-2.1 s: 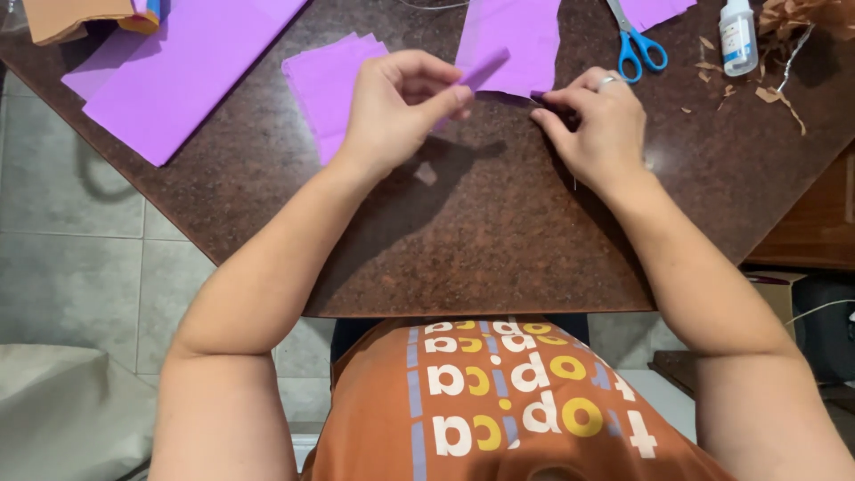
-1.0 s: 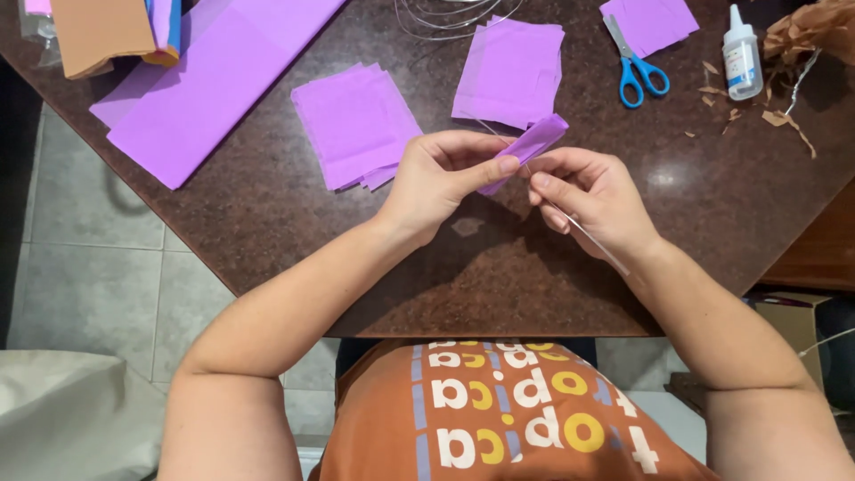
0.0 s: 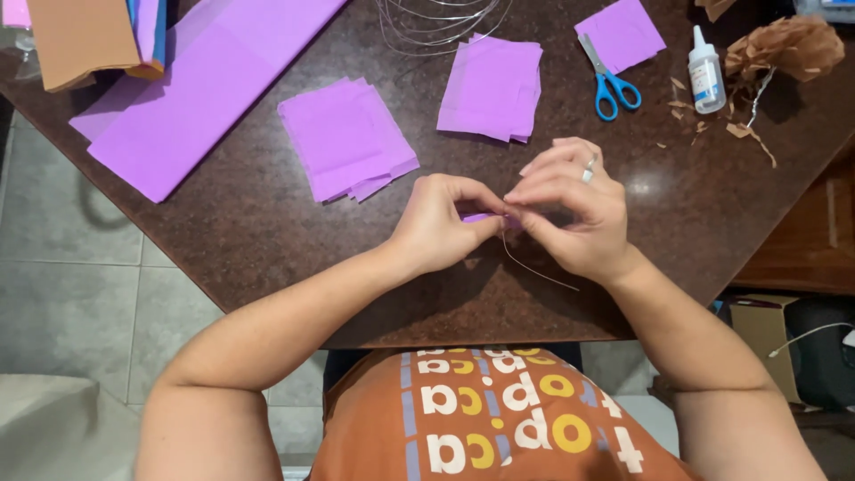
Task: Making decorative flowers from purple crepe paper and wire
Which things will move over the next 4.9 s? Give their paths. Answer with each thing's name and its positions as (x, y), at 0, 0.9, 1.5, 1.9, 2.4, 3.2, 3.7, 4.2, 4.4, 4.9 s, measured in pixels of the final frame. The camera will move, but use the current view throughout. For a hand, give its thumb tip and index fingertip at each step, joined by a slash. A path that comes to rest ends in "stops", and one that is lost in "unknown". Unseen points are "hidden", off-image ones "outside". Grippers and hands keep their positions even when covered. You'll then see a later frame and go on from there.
pleated purple crepe paper flower: (500, 219) (502, 191) (501, 184) (479, 149) (474, 151) (497, 160) (477, 163) (492, 180) (478, 162) (480, 165)
thin silver wire stem: (516, 259) (509, 235) (527, 231) (489, 174) (478, 156) (496, 176) (497, 180) (508, 195) (495, 172) (499, 188)
left hand: (503, 225)/(511, 212) (496, 192)/(497, 179) (492, 183)/(495, 171) (473, 152)/(472, 141) (467, 142)/(460, 135) (489, 161)/(487, 143) (481, 148)/(479, 148) (495, 183)/(492, 174) (481, 152)/(480, 149) (485, 155)/(481, 151)
right hand: (504, 206)/(510, 201) (504, 207)/(503, 215) (527, 220)/(528, 212) (572, 151)/(569, 146) (487, 163)/(481, 158) (508, 180)/(498, 177) (494, 181)/(491, 162) (512, 182)/(513, 202) (499, 180)/(505, 155) (517, 175)/(511, 170)

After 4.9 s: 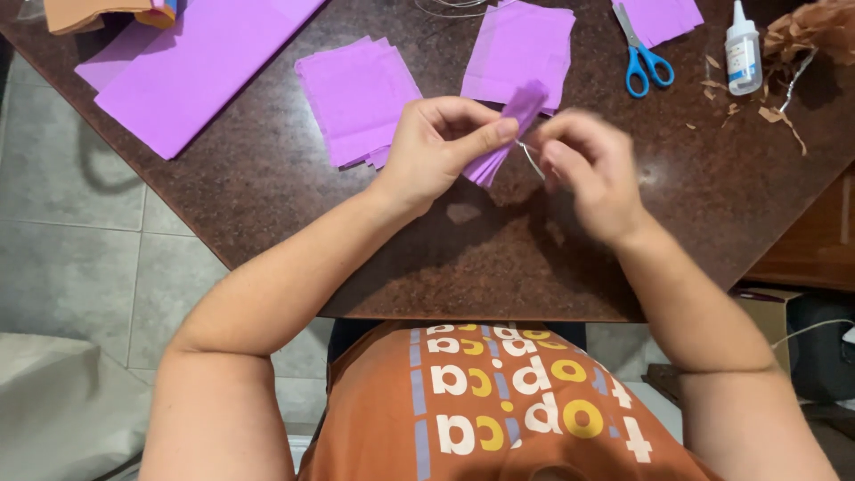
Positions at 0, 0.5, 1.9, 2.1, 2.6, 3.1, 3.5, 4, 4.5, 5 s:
pleated purple crepe paper flower: (513, 134) (525, 147) (517, 139) (506, 126) (506, 126) (515, 142) (505, 131) (507, 132) (514, 166) (515, 118)
thin silver wire stem: (530, 159) (534, 168) (532, 159) (526, 138) (530, 139) (527, 161) (525, 147) (527, 146) (519, 193) (535, 129)
left hand: (520, 123)/(514, 119) (532, 150)/(527, 140) (512, 141)/(511, 134) (508, 124)/(501, 121) (507, 125)/(502, 123) (512, 143)/(512, 133) (506, 130)/(501, 125) (508, 129)/(503, 127) (514, 175)/(513, 162) (511, 133)/(517, 117)
right hand: (551, 146)/(544, 141) (542, 158)/(528, 176) (544, 154)/(531, 158) (546, 148)/(544, 132) (538, 163)/(534, 145) (546, 158)/(539, 178) (547, 153)/(541, 155) (534, 158)/(538, 142) (543, 208)/(534, 224) (554, 139)/(548, 136)

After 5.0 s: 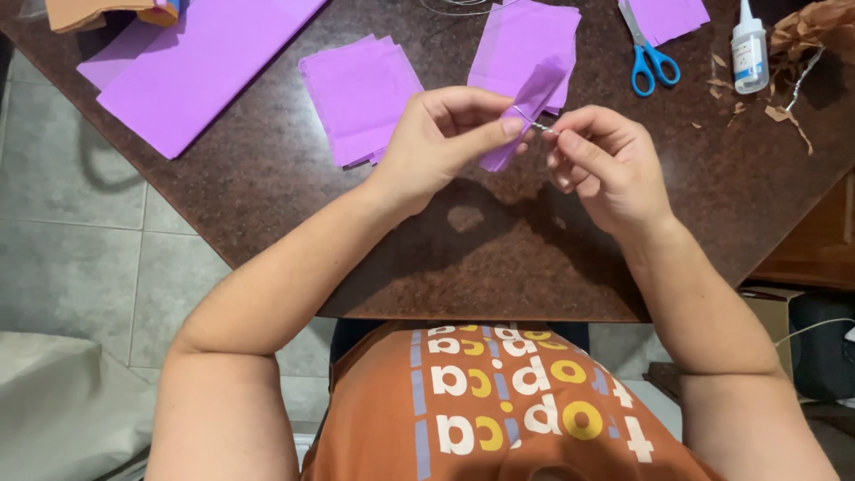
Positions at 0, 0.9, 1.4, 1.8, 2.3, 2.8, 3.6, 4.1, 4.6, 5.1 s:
pleated purple crepe paper flower: (524, 116) (529, 139) (539, 141) (540, 154) (545, 153) (549, 170) (544, 144) (552, 133) (548, 127) (548, 140)
thin silver wire stem: (542, 127) (536, 145) (545, 107) (533, 99) (545, 112) (548, 117) (538, 108) (502, 82) (489, 84) (494, 72)
left hand: (520, 132)/(526, 115) (524, 147)/(529, 132) (531, 152)/(530, 142) (552, 174)/(555, 122) (523, 156)/(540, 138) (528, 184)/(526, 175) (533, 151)/(523, 149) (548, 177)/(522, 137) (541, 182)/(514, 157) (523, 151)/(523, 141)
right hand: (562, 137)/(556, 134) (544, 147)/(547, 142) (550, 169)/(576, 124) (544, 162)/(561, 143) (550, 160)/(560, 137) (587, 164)/(580, 145) (565, 154)/(579, 137) (580, 130)/(591, 112) (541, 155)/(559, 137) (561, 145)/(566, 136)

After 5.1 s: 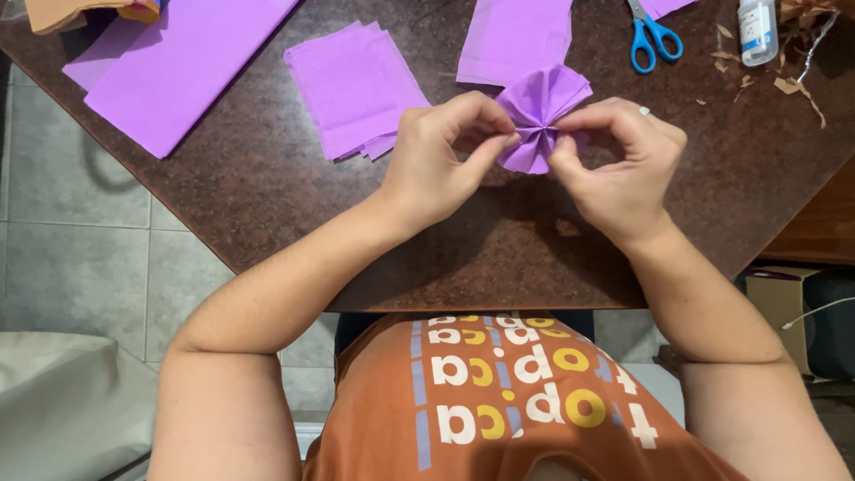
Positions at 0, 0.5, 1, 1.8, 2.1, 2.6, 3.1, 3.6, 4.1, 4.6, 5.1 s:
pleated purple crepe paper flower: (541, 123) (530, 133) (527, 131) (545, 158) (532, 116) (522, 82) (538, 97) (544, 92) (546, 92) (531, 92) (544, 106)
thin silver wire stem: (481, 54) (486, 41) (490, 27) hidden hidden (476, 78) (501, 88) (505, 89) (505, 92) (511, 97) (518, 103)
left hand: (515, 136)/(514, 126) (528, 131)/(515, 88) (512, 118)/(506, 112) (529, 135)/(526, 136) (497, 94)/(503, 96) (496, 105)/(499, 100) (504, 121)/(509, 112) (505, 123)/(510, 117) (508, 125)/(512, 118) (493, 103)/(495, 100) (519, 152)/(516, 131)
right hand: (555, 128)/(559, 118) (550, 135)/(550, 137) (550, 125)/(562, 117) (551, 103)/(561, 103) (592, 88)/(588, 81) (536, 118)/(538, 105) (542, 114)/(555, 101) (555, 99)/(565, 97) (558, 93)/(567, 87) (536, 120)/(563, 68) (532, 122)/(559, 118)

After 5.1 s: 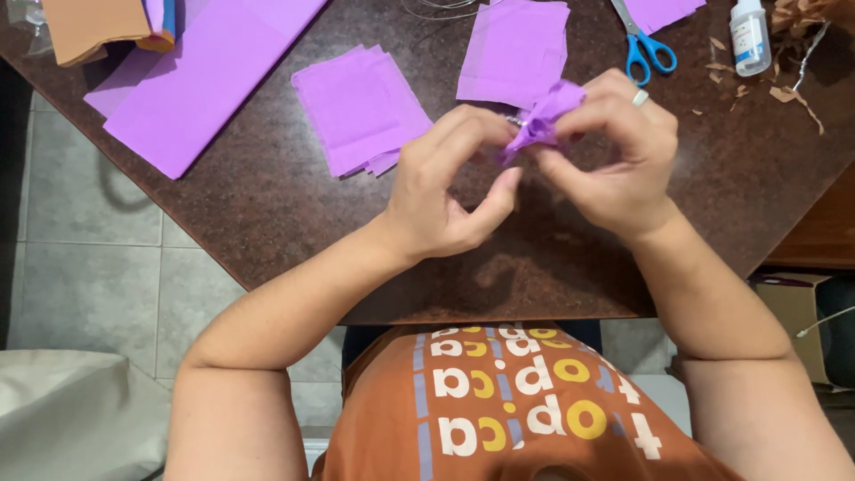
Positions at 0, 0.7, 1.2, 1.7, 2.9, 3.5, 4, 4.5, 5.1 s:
pleated purple crepe paper flower: (538, 123) (532, 122) (533, 131) (509, 110) (528, 101) (530, 101) (530, 111) (526, 122) (536, 131)
thin silver wire stem: (513, 120) (498, 117) hidden hidden (485, 110) (489, 97) (492, 111) (496, 125) (501, 142)
left hand: (515, 167)/(511, 147) (513, 153)/(498, 141) (507, 144)/(506, 137) (482, 110)/(475, 100) (505, 146)/(509, 133) (494, 128)/(498, 122) (504, 149)/(507, 143) (510, 157)/(506, 159) (508, 167)/(514, 160)
right hand: (528, 138)/(553, 133) (524, 138)/(533, 121) (546, 109)/(550, 113) (521, 129)/(559, 80) (508, 142)/(532, 130) (538, 114)/(552, 108) (521, 140)/(545, 117) (520, 153)/(526, 140) (525, 146)/(544, 131)

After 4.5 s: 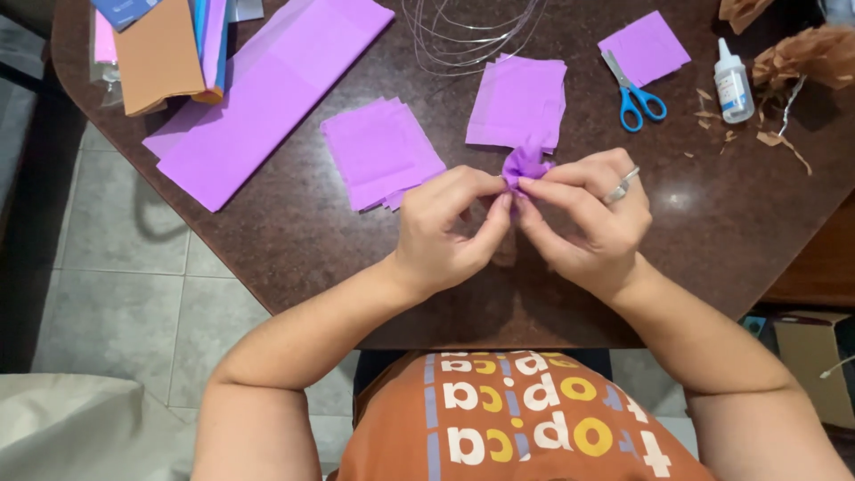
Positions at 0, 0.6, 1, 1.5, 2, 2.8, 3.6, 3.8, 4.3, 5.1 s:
pleated purple crepe paper flower: (524, 167) (533, 174) (514, 163) (516, 153) (515, 145) (516, 141) (528, 148) (530, 154) (523, 158) (522, 163)
thin silver wire stem: (499, 169) (503, 184) (491, 202) (476, 223) (462, 244) (469, 243) hidden hidden hidden hidden
left hand: (511, 196)/(507, 198) (510, 205)/(514, 199) (496, 176)/(499, 165) (504, 181)/(492, 150) (509, 189)/(487, 136) (513, 190)/(484, 138) (517, 191)/(490, 142) (512, 193)/(507, 157) (501, 177)/(503, 160) (509, 185)/(511, 179)
right hand: (520, 193)/(524, 182) (524, 187)/(540, 174) (521, 180)/(545, 143) (531, 179)/(549, 172) (523, 180)/(533, 169) (528, 176)/(534, 173) (536, 174)/(552, 176) (521, 179)/(533, 170) stops

